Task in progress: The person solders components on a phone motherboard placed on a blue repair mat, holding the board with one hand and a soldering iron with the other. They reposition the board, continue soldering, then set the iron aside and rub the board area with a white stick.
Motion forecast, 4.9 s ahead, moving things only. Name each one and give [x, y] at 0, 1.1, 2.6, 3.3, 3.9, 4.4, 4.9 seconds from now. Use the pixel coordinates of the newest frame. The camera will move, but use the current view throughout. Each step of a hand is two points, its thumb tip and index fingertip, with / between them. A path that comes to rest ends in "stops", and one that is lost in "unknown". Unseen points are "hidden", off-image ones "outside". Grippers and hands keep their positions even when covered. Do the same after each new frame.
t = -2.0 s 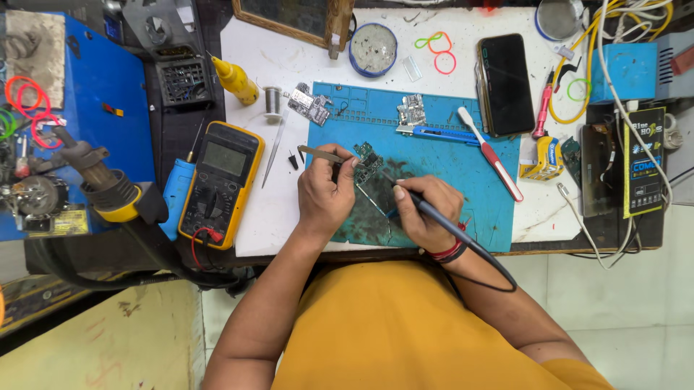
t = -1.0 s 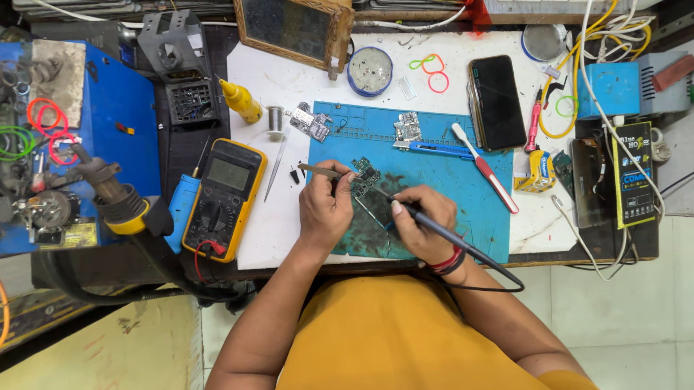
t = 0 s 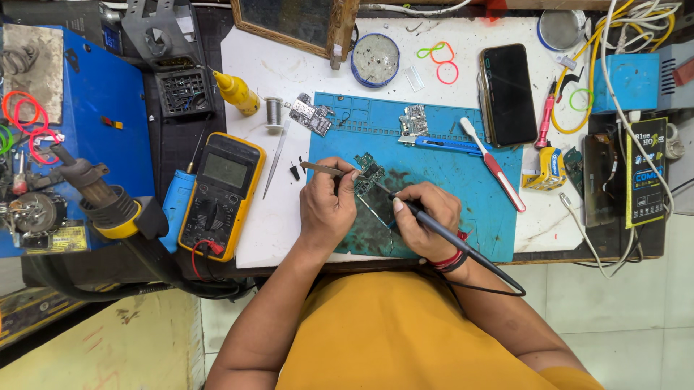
dark grey soldering iron: [436, 225] [433, 235] [416, 243] [418, 253] [407, 287] [390, 309] [392, 307]
flat brownish metal tweezers: [329, 170] [327, 178] [314, 187] [316, 195] [307, 228] [295, 248] [297, 246]
green phone motherboard: [369, 181] [367, 189] [353, 198] [355, 206] [346, 239] [333, 259] [335, 257]
left hand: [353, 174]/[347, 172] [352, 179]/[346, 176] [339, 189]/[334, 188] [341, 195]/[336, 192] [332, 229]/[325, 227] [319, 249]/[312, 247] [322, 246]/[315, 244]
right hand: [396, 205]/[400, 202] [395, 207]/[400, 206] [379, 218]/[383, 216] [382, 223]/[387, 221] [371, 259]/[377, 258] [356, 280]/[361, 278] [358, 277]/[364, 275]

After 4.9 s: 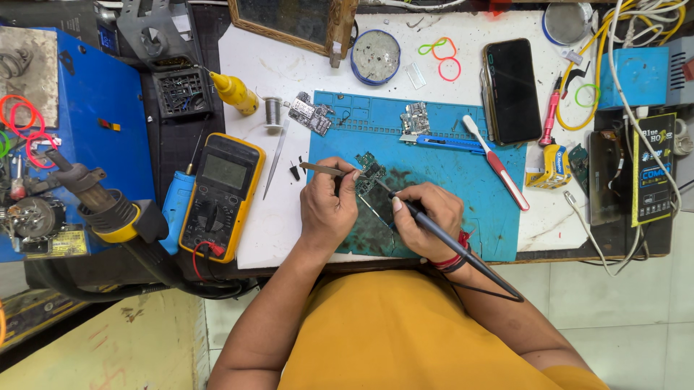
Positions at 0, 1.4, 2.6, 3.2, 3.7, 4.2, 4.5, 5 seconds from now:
dark grey soldering iron: [434, 227] [433, 221] [391, 164] [387, 153] [397, 135] [397, 125] [395, 122] [396, 116]
flat brownish metal tweezers: [330, 170] [326, 163] [305, 124] [297, 161] [302, 33] [310, 7] [308, 2] outside
green phone motherboard: [370, 181] [368, 174] [357, 135] [350, 136] [352, 119] [353, 111] [351, 108] [351, 103]
left hand: [355, 171]/[348, 168] [353, 165]/[346, 162] [329, 121]/[320, 118] [317, 158]/[309, 149] [329, 23]/[325, 21] outside outside outside
right hand: [396, 199]/[401, 197] [396, 194]/[402, 192] [358, 161]/[380, 117] [376, 152]/[364, 116] [372, 127]/[376, 94] [372, 121]/[376, 87] [370, 116]/[374, 83] [371, 112]/[375, 79]

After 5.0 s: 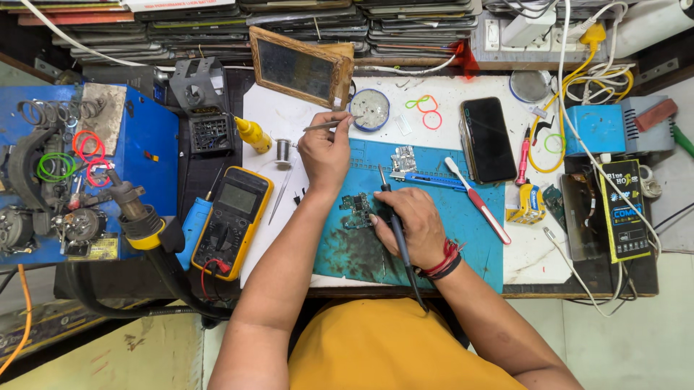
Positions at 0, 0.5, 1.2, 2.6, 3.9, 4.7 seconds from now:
dark grey soldering iron: [396, 224] [407, 221] [414, 216] [453, 230] [417, 219] [398, 193]
flat brownish metal tweezers: [331, 124] [334, 123] [343, 118] [346, 197] [343, 190] [325, 181]
green phone motherboard: [358, 211] [365, 212] [372, 205] [388, 199] [384, 193] [373, 178]
left hand: [349, 118]/[346, 118] [354, 119]/[347, 117] [362, 112]/[358, 111] [373, 193]/[369, 191] [370, 185]/[365, 185] [351, 174]/[343, 175]
right hand: [374, 219]/[378, 194] [383, 214]/[390, 190] [388, 210]/[397, 186] [420, 208]/[421, 203] [403, 207]/[402, 191] [379, 197]/[379, 159]

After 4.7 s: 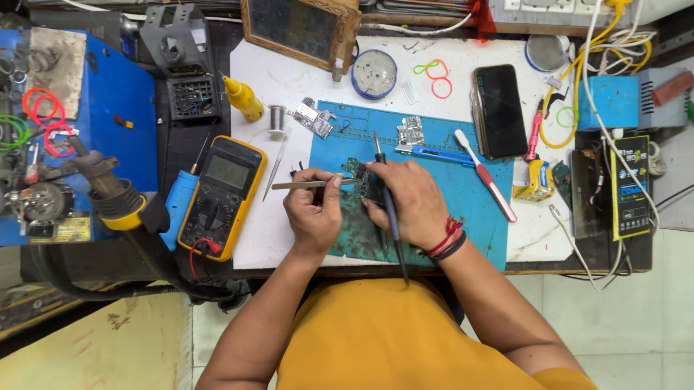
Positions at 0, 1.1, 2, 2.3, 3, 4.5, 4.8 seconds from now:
dark grey soldering iron: [388, 202] [418, 194] [425, 214] stops
flat brownish metal tweezers: [310, 184] [318, 176] [323, 173] [322, 173] stops
green phone motherboard: [362, 184] [364, 175] [367, 173] stops
left hand: [338, 177]/[330, 177] [349, 172]/[342, 172] [352, 170]/[345, 170] stops
right hand: [368, 204]/[369, 165] [394, 181]/[404, 162] [394, 193]/[399, 192] [391, 193]/[395, 192] [389, 191]/[392, 190] stops

